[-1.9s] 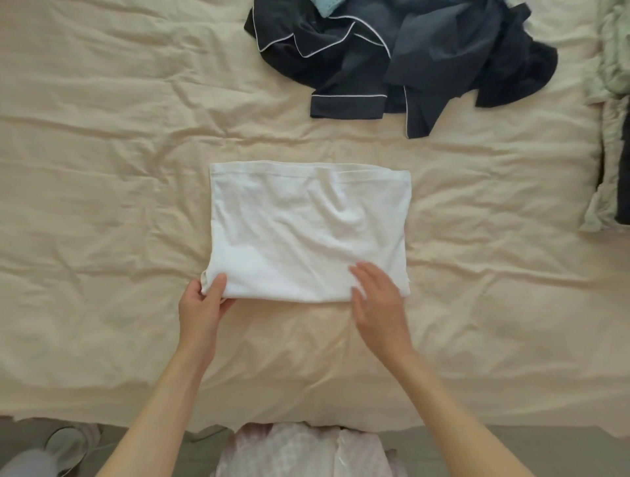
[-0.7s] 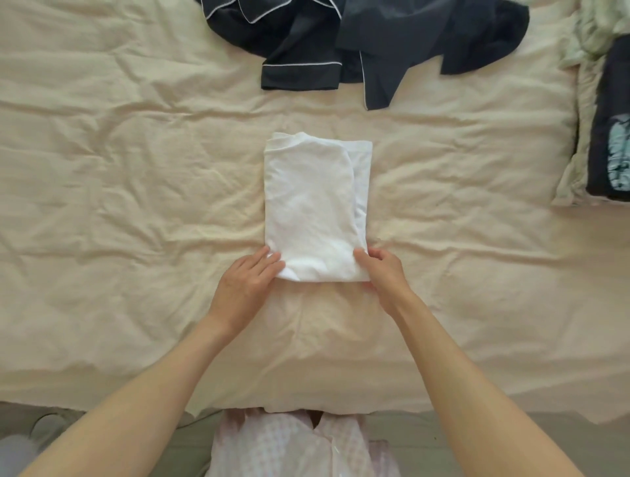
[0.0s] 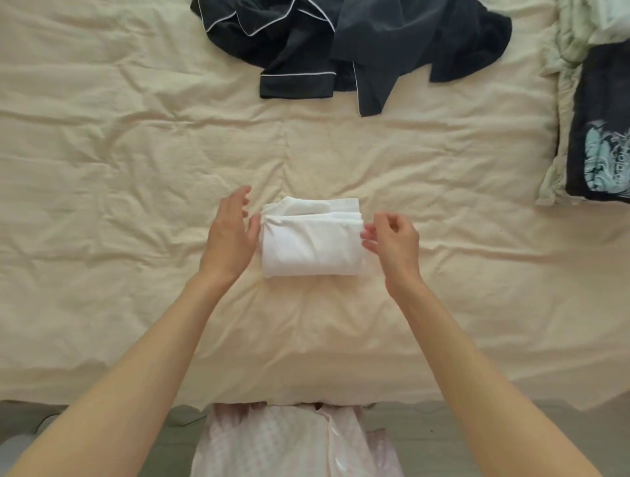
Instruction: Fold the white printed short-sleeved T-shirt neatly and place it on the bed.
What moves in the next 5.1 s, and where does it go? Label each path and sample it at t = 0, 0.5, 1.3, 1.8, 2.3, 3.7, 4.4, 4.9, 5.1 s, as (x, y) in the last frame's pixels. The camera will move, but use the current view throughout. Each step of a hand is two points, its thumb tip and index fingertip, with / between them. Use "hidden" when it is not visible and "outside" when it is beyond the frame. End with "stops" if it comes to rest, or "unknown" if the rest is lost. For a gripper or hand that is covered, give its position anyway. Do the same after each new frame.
white T-shirt: (312, 239) (311, 240) (302, 230) (308, 229) (305, 231) outside outside outside outside
left hand: (255, 215)/(249, 189) (270, 240)/(271, 246) (257, 221)/(247, 225) (299, 241)/(297, 214) (256, 233)/(244, 215) outside outside outside outside
right hand: (378, 213)/(373, 219) (346, 233)/(357, 227) (337, 201)/(350, 205) (327, 237)/(326, 212) (345, 224)/(354, 220) outside outside outside outside

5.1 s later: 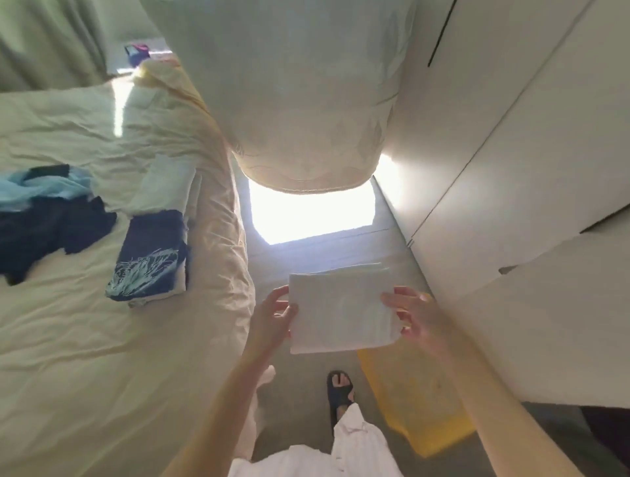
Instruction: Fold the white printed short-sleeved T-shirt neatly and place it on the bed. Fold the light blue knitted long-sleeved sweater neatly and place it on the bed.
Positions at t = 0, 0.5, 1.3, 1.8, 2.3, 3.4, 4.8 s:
white T-shirt: (343, 309) (254, 227) (170, 189) (169, 194) (172, 179) stops
left hand: (294, 303)/(296, 288) (216, 234)/(208, 221) (143, 191)/(130, 192) (147, 196)/(137, 205) (174, 227)/(153, 241) outside outside
right hand: (379, 297)/(378, 290) (264, 186)/(262, 188) (159, 155)/(157, 159) (155, 159)/(154, 158) (155, 201)/(122, 208) outside outside

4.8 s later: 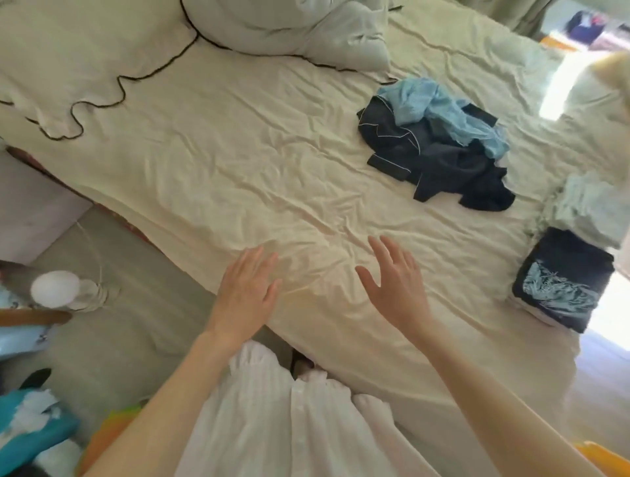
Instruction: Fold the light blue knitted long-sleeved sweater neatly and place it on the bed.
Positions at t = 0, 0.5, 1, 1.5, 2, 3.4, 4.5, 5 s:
light blue knitted sweater: (439, 111) (439, 111) (439, 111) (436, 112) (410, 105) (377, 9) (392, 65) (416, 59)
left hand: (275, 278)/(273, 247) (295, 181)/(301, 166) (329, 171)/(332, 143) (330, 175)/(332, 144) (349, 145)/(352, 119) outside outside outside
right hand: (360, 268)/(372, 238) (358, 175)/(373, 164) (401, 128)/(410, 125) (408, 110)/(409, 116) (393, 110)/(389, 115) outside outside outside

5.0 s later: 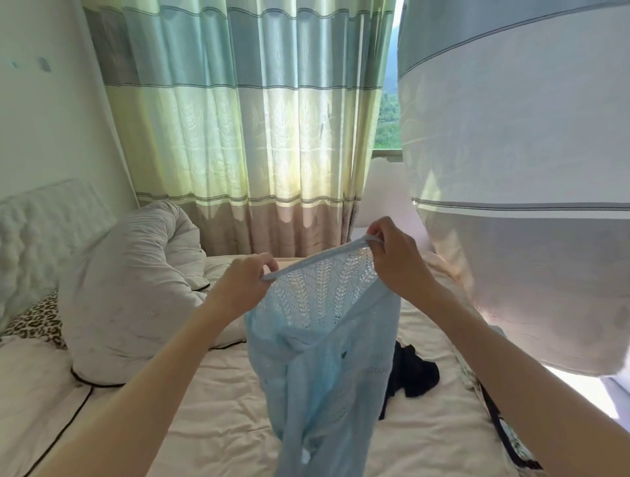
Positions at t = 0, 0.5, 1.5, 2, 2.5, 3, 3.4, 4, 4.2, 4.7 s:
light blue knitted sweater: (325, 364) (332, 348) (306, 447) outside outside outside outside outside outside outside
left hand: (274, 273)/(274, 274) (236, 252)/(233, 247) (220, 414)/(224, 404) outside outside (148, 429)/(134, 438) (182, 407)/(172, 416) (172, 464)/(162, 464) outside outside
right hand: (368, 234)/(368, 235) (392, 255)/(388, 249) (395, 383)/(406, 386) outside (507, 428)/(508, 428) (318, 366)/(329, 371) (288, 369)/(295, 373) (263, 436)/(267, 420) outside outside

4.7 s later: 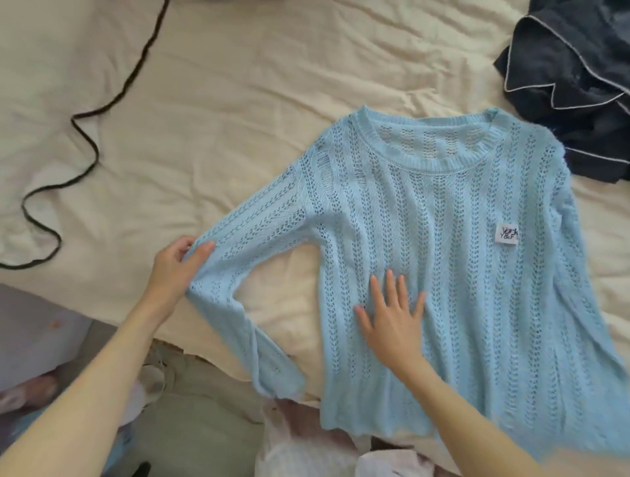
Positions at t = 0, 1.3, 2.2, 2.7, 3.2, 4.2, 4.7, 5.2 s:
light blue knitted sweater: (433, 280) (415, 278) (413, 286) (410, 285) (443, 299) (570, 331) (431, 290) (406, 274)
left hand: (213, 240)/(215, 248) (297, 371)/(293, 373) (290, 423)/(278, 405) (467, 430)/(467, 385) (557, 390)/(535, 372) outside (375, 350)/(352, 326) (415, 328)/(412, 301)
right hand: (357, 304)/(374, 271) (546, 403)/(571, 394) (588, 456)/(587, 460) (617, 430)/(625, 431) outside outside (569, 337)/(556, 339) (521, 254)/(503, 257)

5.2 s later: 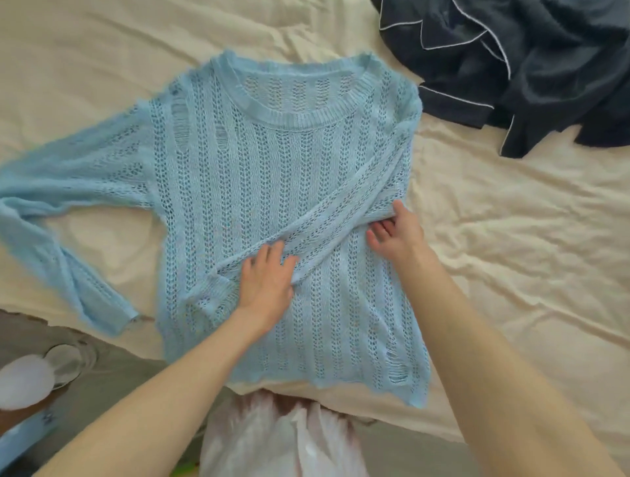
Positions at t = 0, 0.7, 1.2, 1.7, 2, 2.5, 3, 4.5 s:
light blue knitted sweater: (287, 228) (288, 230) (318, 229) (304, 213) (305, 221) (290, 234) (295, 224) (295, 227)
left hand: (290, 281)/(289, 254) (349, 147)/(341, 136) (436, 103)/(430, 99) (270, 208)/(263, 185) (254, 240)/(252, 222) (158, 284)/(159, 281) (210, 238)/(204, 237) (73, 275)/(62, 274)
right hand: (388, 201)/(378, 206) (411, 209)/(400, 210) (430, 206)/(431, 202) (349, 231)/(350, 233) (257, 266)/(266, 260) (191, 238)/(194, 215) (242, 273)/(246, 259) (174, 298)/(195, 271)

